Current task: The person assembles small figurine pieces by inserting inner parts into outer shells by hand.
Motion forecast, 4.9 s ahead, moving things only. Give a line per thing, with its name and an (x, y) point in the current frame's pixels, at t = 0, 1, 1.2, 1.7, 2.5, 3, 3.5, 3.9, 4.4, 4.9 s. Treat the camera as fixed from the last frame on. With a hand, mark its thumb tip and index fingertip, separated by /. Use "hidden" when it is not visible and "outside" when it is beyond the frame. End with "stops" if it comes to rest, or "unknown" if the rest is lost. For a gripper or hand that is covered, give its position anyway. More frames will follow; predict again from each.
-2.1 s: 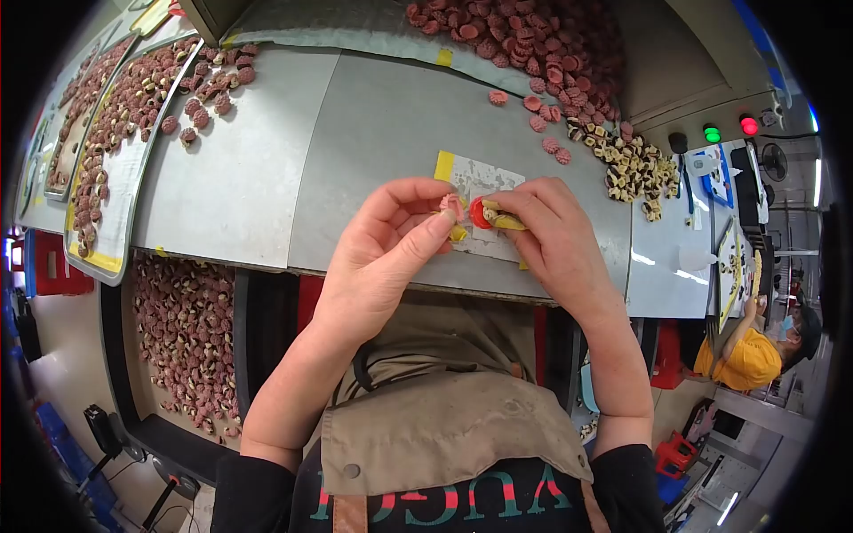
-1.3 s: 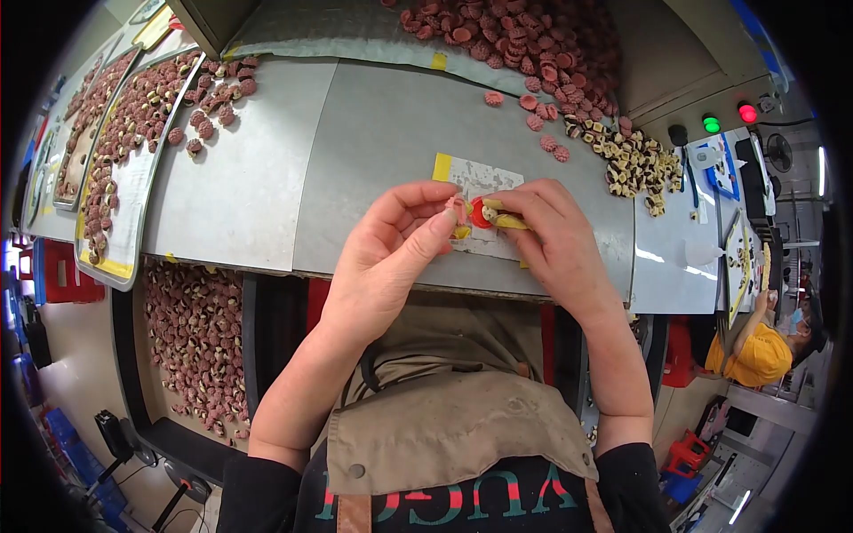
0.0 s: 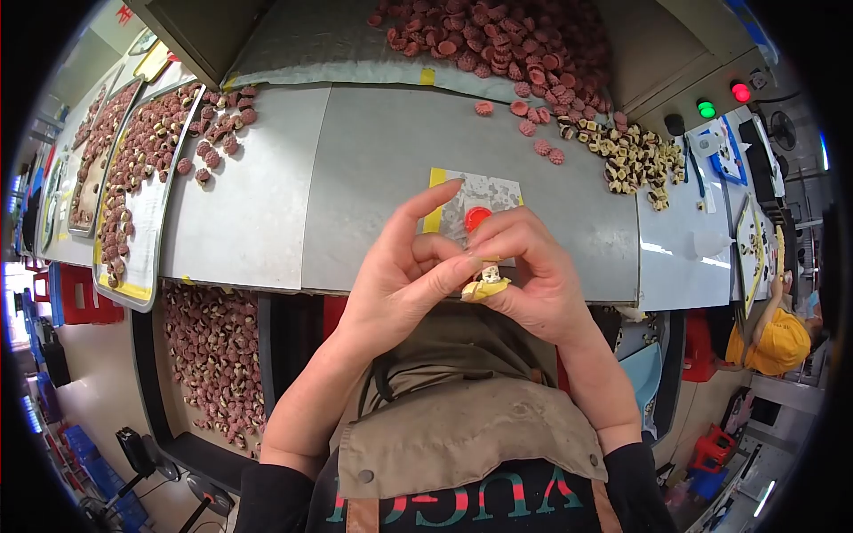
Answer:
pink ridged shell: (484, 108) (484, 108) (484, 108) (484, 108) (427, 234) (426, 225) (409, 217) (429, 220) (445, 228) (451, 230)
cream and brown figurine insert: hidden hidden hidden hidden (569, 217) (565, 211) (561, 211) (499, 216) (482, 218) (458, 231)
left hand: (469, 260)/(448, 190) (453, 258)/(454, 222) (173, 202)/(172, 190) (381, 121)/(386, 88) (422, 243)/(430, 210) (401, 233)/(421, 199) (393, 229)/(405, 191) (414, 226)/(423, 196) (428, 234)/(441, 211) (435, 234)/(450, 217)
right hand: (468, 297)/(477, 259) (481, 285)/(476, 248) (580, 219)/(585, 181) (607, 204)/(611, 186) (583, 234)/(582, 207) (576, 229)/(574, 204) (573, 227)/(569, 202) (521, 235)/(511, 204) (501, 232)/(488, 208) (472, 247)/(464, 217)

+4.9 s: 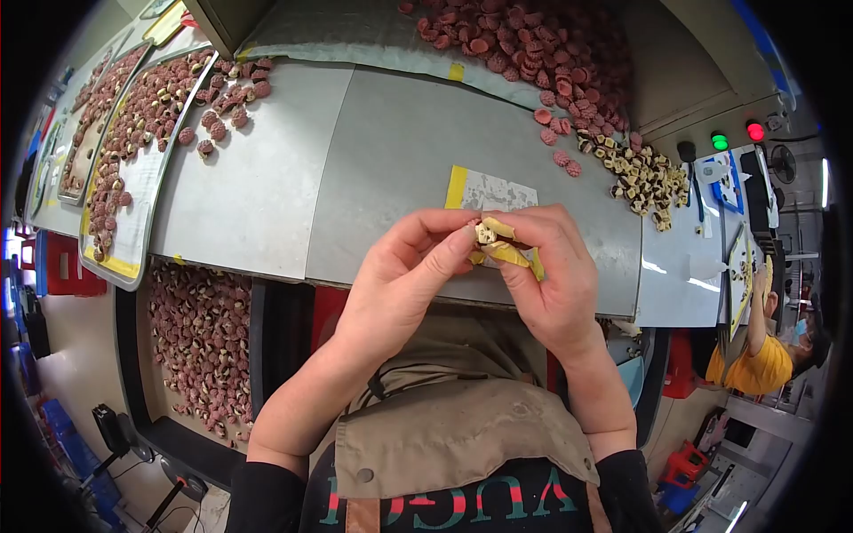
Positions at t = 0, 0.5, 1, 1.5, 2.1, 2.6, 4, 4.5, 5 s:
cream and brown figurine insert: (485, 235) (491, 240) (503, 262) (499, 270) (479, 257) hidden hidden hidden hidden
pink ridged shell: hidden hidden hidden hidden hidden hidden (425, 201) (453, 223) (450, 221)
left hand: (462, 236)/(475, 218) (471, 246)/(482, 223) (481, 250)/(467, 193) (488, 255)/(485, 199) (481, 249)/(488, 217) (122, 196)/(114, 188) (428, 215)/(431, 179) (458, 230)/(462, 203) (426, 222)/(451, 195)
right hand: (496, 251)/(494, 221) (493, 262)/(502, 231) (483, 280)/(494, 236) (480, 282)/(490, 251) (494, 274)/(488, 243) (627, 222)/(634, 200) (589, 239)/(591, 216) (577, 233)/(584, 207) (594, 238)/(582, 214)

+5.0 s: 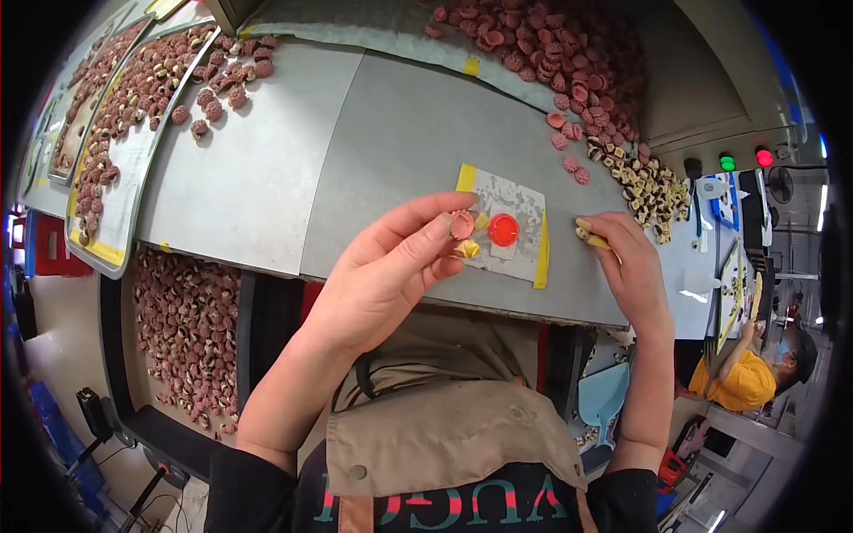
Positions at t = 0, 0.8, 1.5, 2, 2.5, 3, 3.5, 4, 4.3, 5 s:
pink ridged shell: (461, 224) (464, 222) (481, 235) (486, 241) (492, 247) (497, 253) hidden hidden hidden hidden
cream and brown figurine insert: (582, 232) (509, 227) (501, 237) (500, 249) (514, 280) (487, 249) hidden hidden hidden hidden
pink ridged shell: (570, 164) (570, 164) (570, 164) (570, 164) (570, 164) (570, 164) (570, 164) (570, 164) (570, 164) (429, 200)
left hand: (437, 224)/(462, 196) (452, 225)/(464, 192) (460, 226)/(476, 210) (478, 258)/(483, 222) (491, 254)/(485, 196) (483, 237)/(492, 202) (144, 126)/(153, 133) (391, 83)/(391, 56) (570, 151)/(572, 135) (425, 200)/(439, 169)
right hand: (599, 248)/(590, 223) (524, 244)/(520, 222) (511, 256)/(512, 223) (491, 268)/(510, 240) (489, 295)/(502, 263) (498, 274)/(505, 237) (613, 236)/(616, 208) (617, 229)/(631, 203) (620, 228)/(633, 210) (598, 247)/(604, 225)

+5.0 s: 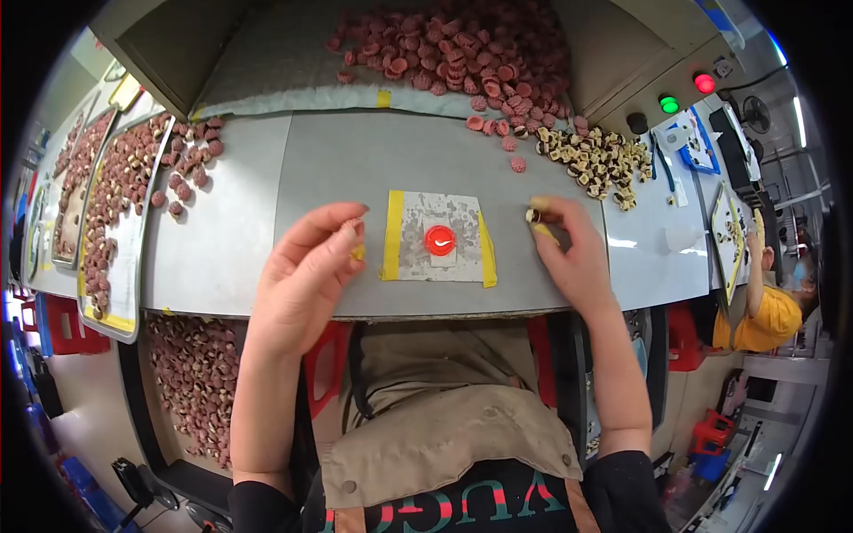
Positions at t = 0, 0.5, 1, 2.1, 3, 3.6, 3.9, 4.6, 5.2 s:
pink ridged shell: (355, 232) (381, 239) (387, 241) (416, 249) (427, 264) (434, 273) hidden hidden hidden
cream and brown figurine insert: (532, 215) (537, 221) (532, 220) (422, 251) (438, 282) (422, 276) hidden hidden hidden
pink ridged shell: (489, 127) (489, 127) (489, 127) (489, 127) (489, 127) (489, 127) (489, 127) (489, 127) (445, 179)
left hand: (339, 234)/(352, 204) (352, 243)/(376, 214) (355, 247)/(378, 214) (395, 250)/(414, 235) (416, 278)/(415, 218) (414, 261)/(432, 231) (337, 262)/(341, 222) (411, 145)/(421, 112) (339, 184)/(349, 171)
right hand: (545, 232)/(544, 209) (550, 240)/(550, 215) (551, 232)/(542, 211) (432, 264)/(431, 236) (419, 309)/(420, 269) (435, 289)/(429, 260) (466, 278)/(460, 243) (563, 206)/(569, 181) (539, 241)/(541, 213)

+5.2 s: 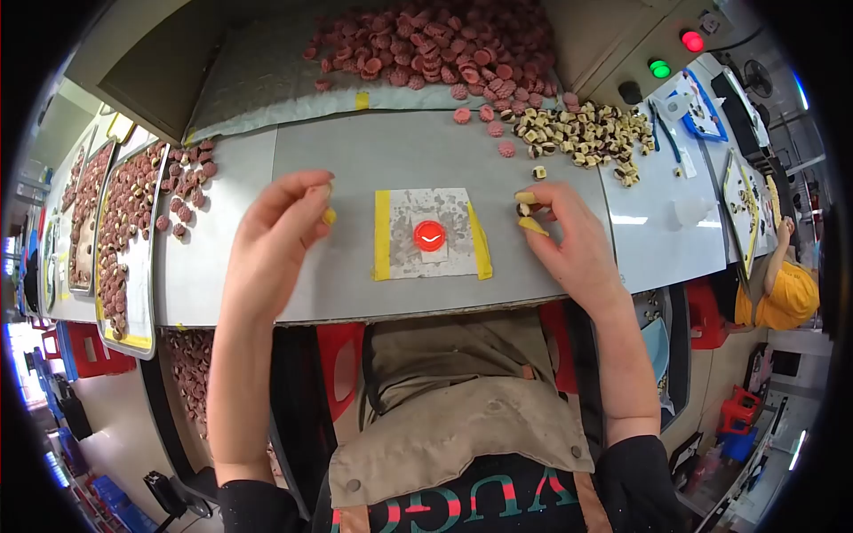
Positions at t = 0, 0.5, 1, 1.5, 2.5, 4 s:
pink ridged shell: (427, 174) (380, 244) (374, 244) (373, 243) (374, 241) (401, 255)
cream and brown figurine insert: (524, 209) (518, 199) (515, 191) (535, 203) (480, 218) (407, 256)
left hand: (317, 193)/(328, 178) (351, 246)/(375, 217) (344, 246)/(368, 217) (343, 247)/(369, 218) (344, 251)/(368, 219) (386, 259)/(396, 226)
right hand: (531, 227)/(530, 198) (529, 215)/(526, 193) (521, 208)/(522, 180) (553, 220)/(555, 192) (501, 230)/(489, 205) (406, 275)/(407, 233)

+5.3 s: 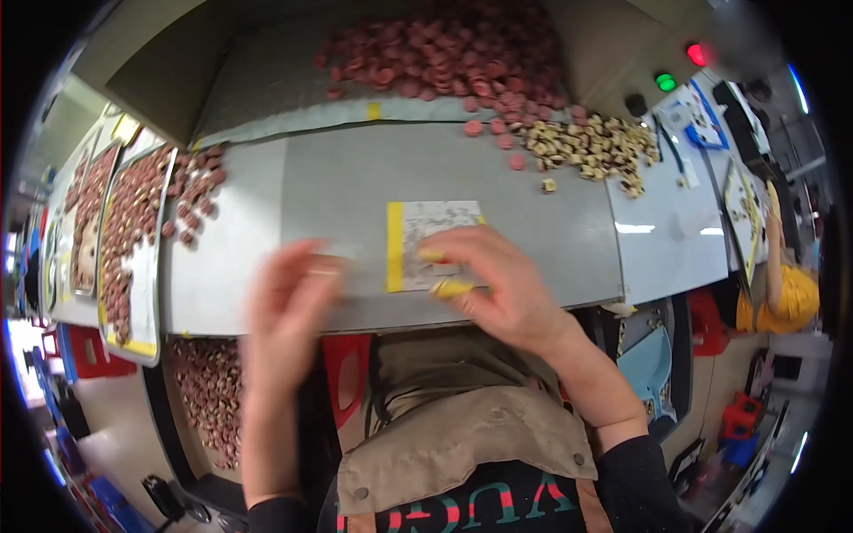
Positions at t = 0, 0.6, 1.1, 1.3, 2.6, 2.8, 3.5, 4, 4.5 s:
pink ridged shell: (516, 161) (516, 161) (420, 210) (371, 238) (398, 252) (403, 253) (412, 254) hidden hidden
cream and brown figurine insert: (548, 185) (542, 189) (535, 215) (535, 216) (443, 245) (422, 253) (417, 256) (435, 284) (439, 301)
left hand: (322, 276)/(317, 245) (366, 186)/(369, 157) (421, 179)/(424, 169) (354, 243)/(370, 210) (365, 259)/(390, 231) (373, 260)/(400, 235) (393, 268)/(401, 239) (409, 290)/(406, 226) (417, 295)/(433, 243)
right hand: (453, 282)/(437, 253) (545, 202)/(550, 182) (532, 235)/(535, 205) (551, 232)/(556, 199) (463, 259)/(448, 233) (439, 275)/(421, 236) (417, 275)/(422, 248) (415, 310)/(414, 270) (416, 327)/(412, 285)

